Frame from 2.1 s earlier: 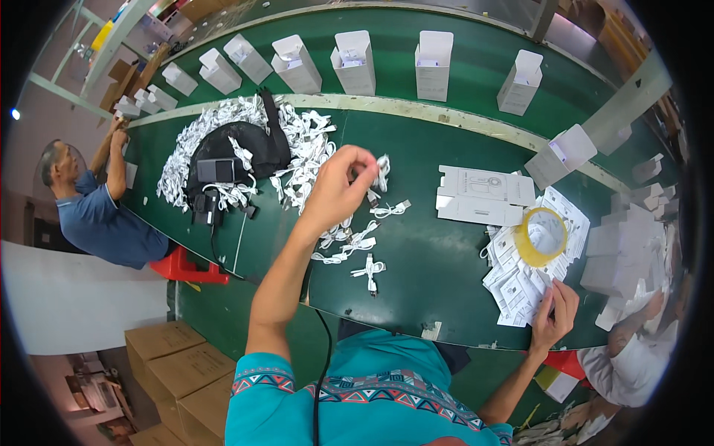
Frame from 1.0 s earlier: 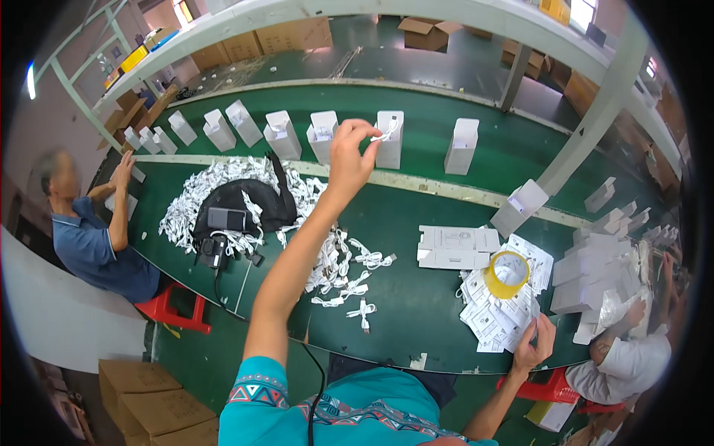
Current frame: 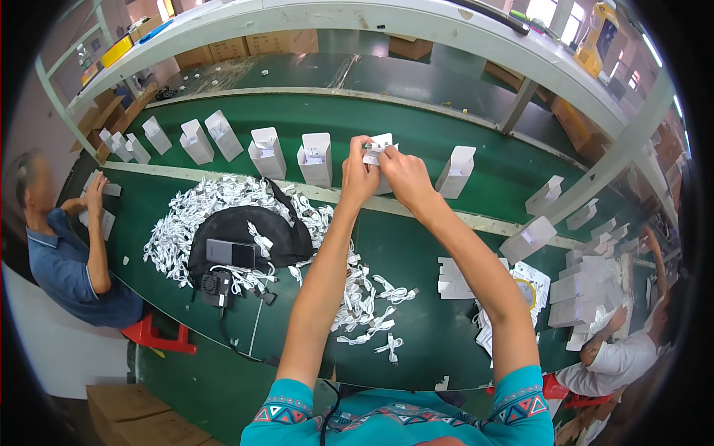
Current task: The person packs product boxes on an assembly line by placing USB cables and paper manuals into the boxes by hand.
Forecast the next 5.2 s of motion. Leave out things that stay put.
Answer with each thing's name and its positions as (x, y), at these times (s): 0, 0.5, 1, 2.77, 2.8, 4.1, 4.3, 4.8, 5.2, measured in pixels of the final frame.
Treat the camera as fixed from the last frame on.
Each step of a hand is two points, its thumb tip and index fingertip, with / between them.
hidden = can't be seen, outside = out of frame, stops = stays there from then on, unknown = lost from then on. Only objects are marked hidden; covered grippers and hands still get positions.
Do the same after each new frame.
white product box: (380, 169) (374, 159) (312, 163) stops
white product box: (455, 172) (455, 172) (455, 172) (395, 161) (394, 161) (371, 163) stops
coiled white USB cable: hidden hidden hidden (393, 287) (393, 287) (393, 287) (393, 287) (398, 260) (424, 226)
left hand: (372, 160)/(369, 141) (366, 163)/(368, 155) (385, 228)/(370, 226) (395, 171)/(388, 147) (393, 172)/(387, 147) (386, 252)/(373, 256) (386, 281)/(374, 274) (394, 265)/(389, 257) (417, 230)/(417, 217)
right hand: (389, 169)/(389, 166) (383, 175)/(378, 172) (513, 445)/outside (398, 170)/(394, 164) (395, 172)/(392, 167) outside (518, 443)/outside (507, 336)/(521, 322) (508, 337)/(513, 326)

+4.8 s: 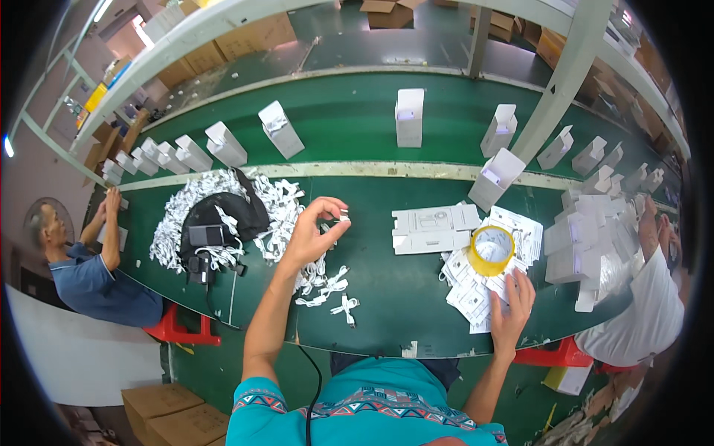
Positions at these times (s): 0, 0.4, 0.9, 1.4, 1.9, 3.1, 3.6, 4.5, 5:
white product box: (409, 117) (409, 117) (387, 115) (375, 120) (361, 120) (283, 133) stops
coiled white USB cable: (341, 217) (358, 179) hidden hidden hidden hidden hidden hidden hidden
paper manual: hidden (502, 288) (517, 294) (380, 114) (362, 122) (338, 115) (343, 119) (327, 159) (293, 121)
paper manual: hidden hidden hidden hidden hidden (354, 126) (352, 135) (346, 155) (404, 117)
left hand: (346, 223)/(338, 216) (358, 185)/(357, 172) (384, 109)/(384, 108) (389, 134)/(374, 105) (370, 141)/(357, 107) (342, 121)/(337, 118) (335, 131)/(333, 133) (315, 155)/(325, 154) (284, 122)/(286, 121)
right hand: (496, 295)/(510, 278) (498, 296)/(501, 282) (524, 307)/(527, 297) (395, 110)/(391, 101) (372, 140)/(370, 134) (353, 118)/(357, 119) (356, 119)/(353, 126) (347, 158)/(352, 164) (417, 127)/(420, 122)

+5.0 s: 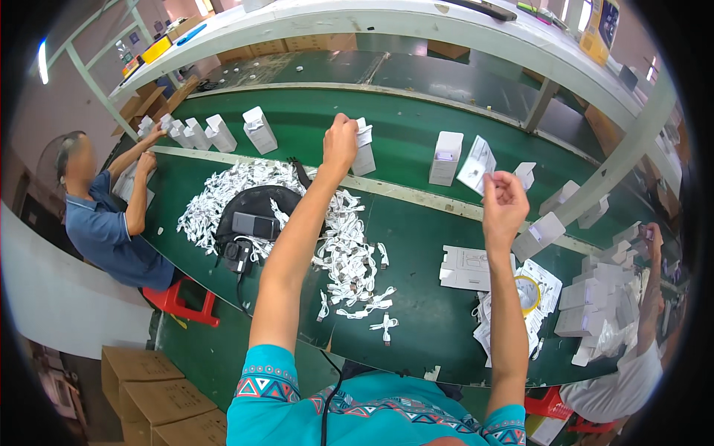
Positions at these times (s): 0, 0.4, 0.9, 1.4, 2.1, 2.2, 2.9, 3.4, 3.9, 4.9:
white product box: (363, 152) (359, 146) (349, 141) stops
white product box: (445, 158) (445, 158) (426, 151) (412, 152) (398, 143) (386, 144) (348, 135) (326, 133) stops
white product box: (522, 177) (522, 177) (522, 177) (522, 177) (522, 177) (522, 177) (522, 177) (522, 177) (522, 177) (409, 151)
coiled white USB cable: hidden hidden hidden hidden hidden hidden hidden hidden (366, 248) (404, 145)
paper manual: (477, 165) (434, 136) (421, 150) hidden hidden hidden hidden hidden hidden hidden
paper manual: hidden hidden hidden hidden hidden hidden hidden (521, 327) (525, 331) (503, 277)
left hand: (353, 134)/(356, 133) (350, 143)/(350, 141) (354, 147)/(357, 139) (401, 184)/(399, 182) (389, 129)/(389, 128) (383, 132)/(384, 131) (363, 133)/(362, 129) (374, 266)/(357, 259) (372, 258)/(366, 255) (406, 142)/(400, 143)
right hand: (487, 178)/(490, 174) (450, 147)/(444, 141) (431, 162)/(426, 155) (422, 170)/(416, 155) (448, 329)/(427, 318) (462, 377)/(446, 362) outside (518, 339)/(530, 323) (522, 345)/(524, 337) (512, 293)/(517, 282)

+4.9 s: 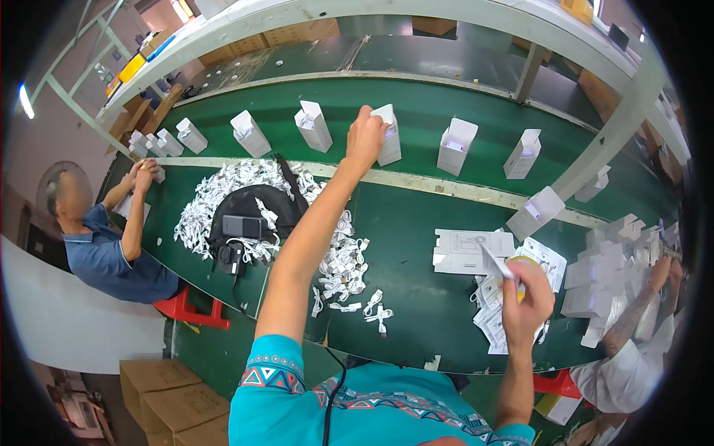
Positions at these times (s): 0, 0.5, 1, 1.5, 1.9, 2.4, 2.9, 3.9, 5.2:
white product box: (386, 136) (381, 152) (376, 143) (343, 139) stops
white product box: (456, 146) (456, 146) (456, 146) (456, 146) (456, 146) (456, 146) (394, 139) (393, 148) (309, 149)
coiled white USB cable: hidden hidden hidden hidden (351, 243) (383, 117) (391, 137) hidden hidden
paper manual: (496, 261) (373, 127) (377, 139) hidden hidden hidden hidden hidden hidden
paper manual: hidden hidden hidden hidden hidden (523, 306) (549, 276) (389, 149) hidden
left hand: (387, 126)/(381, 127) (387, 137)/(386, 128) (381, 153)/(382, 119) (371, 194)/(354, 186) (350, 247)/(348, 243) (388, 119)/(382, 114) (389, 137)/(384, 135) (377, 151)/(379, 139) (356, 224)/(355, 221)
right hand: (508, 278)/(512, 267) (395, 132)/(390, 126) (388, 153)/(387, 148) (451, 351)/(417, 342) (524, 351)/(528, 343) (520, 323)/(523, 315) (554, 292)/(560, 275) (419, 165)/(408, 153) (523, 321)/(530, 308)

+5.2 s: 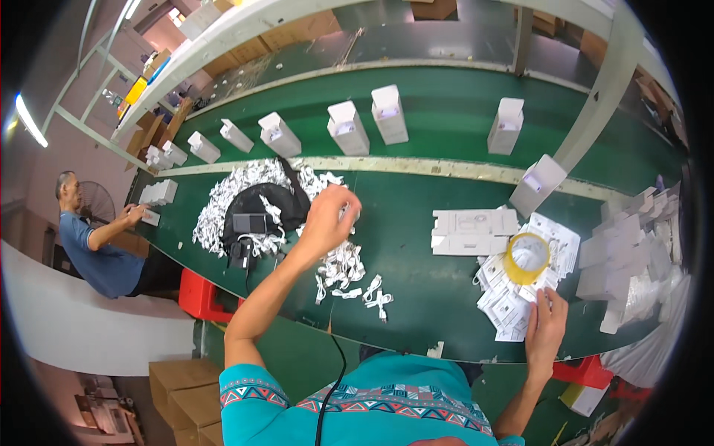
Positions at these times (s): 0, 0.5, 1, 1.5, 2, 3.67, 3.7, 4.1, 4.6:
white product box: (389, 115) (389, 115) (386, 114) (409, 133) (407, 127) (326, 121) stops
coiled white USB cable: (347, 214) (381, 92) hidden hidden hidden hidden hidden hidden hidden
coiled white USB cable: hidden hidden hidden hidden hidden hidden hidden (319, 229) (376, 104)
paper manual: (535, 290) (535, 290) (585, 289) (406, 120) (401, 129) hidden hidden hidden hidden
left hand: (355, 209)/(353, 206) (383, 88)/(378, 87) (394, 124)/(388, 108) (418, 138)/(414, 109) (403, 140)/(400, 119) (355, 211)/(341, 204) (341, 235)/(328, 230) (328, 230)/(328, 219) (373, 101)/(372, 97)
right hand: (537, 307)/(544, 292) (540, 308)/(544, 297) (585, 308)/(591, 303) (426, 137)/(420, 131) (415, 135)/(409, 127) (423, 423)/(398, 420) (416, 441)/(391, 441) (507, 445)/(502, 445) (536, 315)/(553, 293)

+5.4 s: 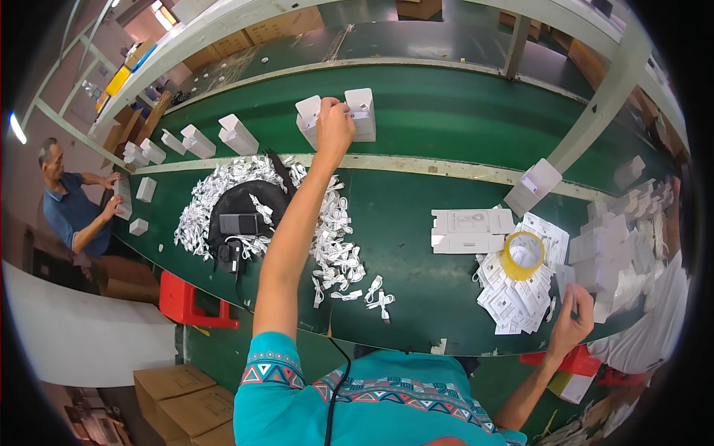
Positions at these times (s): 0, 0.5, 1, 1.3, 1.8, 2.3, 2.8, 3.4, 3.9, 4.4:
white product box: (360, 115) (355, 118) (345, 120) (335, 119) (309, 121) (340, 126) stops
white product box: (532, 187) (532, 187) (532, 187) (532, 187) (532, 187) (532, 187) (540, 190) (455, 186) (434, 198) (435, 209)
paper manual: (564, 281) (510, 254) (333, 96) hidden hidden hidden hidden hidden hidden hidden
paper manual: hidden hidden hidden hidden hidden hidden (530, 292) (539, 297) (576, 265) (436, 204)
left hand: (345, 114)/(345, 108) (354, 107)/(348, 104) (336, 138)/(337, 118) (329, 146)/(330, 137) (310, 134)/(310, 118) (525, 166)/(526, 158) (521, 198)/(532, 179) (440, 207)/(441, 169) (429, 223)/(411, 177) (431, 236)/(427, 208)
right hand: (568, 292)/(570, 288) (521, 264)/(523, 258) (350, 95)/(344, 88) (338, 127)/(337, 126) (344, 222)/(342, 218) outside (516, 313)/(522, 306) (524, 308)/(547, 291) (568, 279)/(572, 273) (445, 235)/(442, 217)

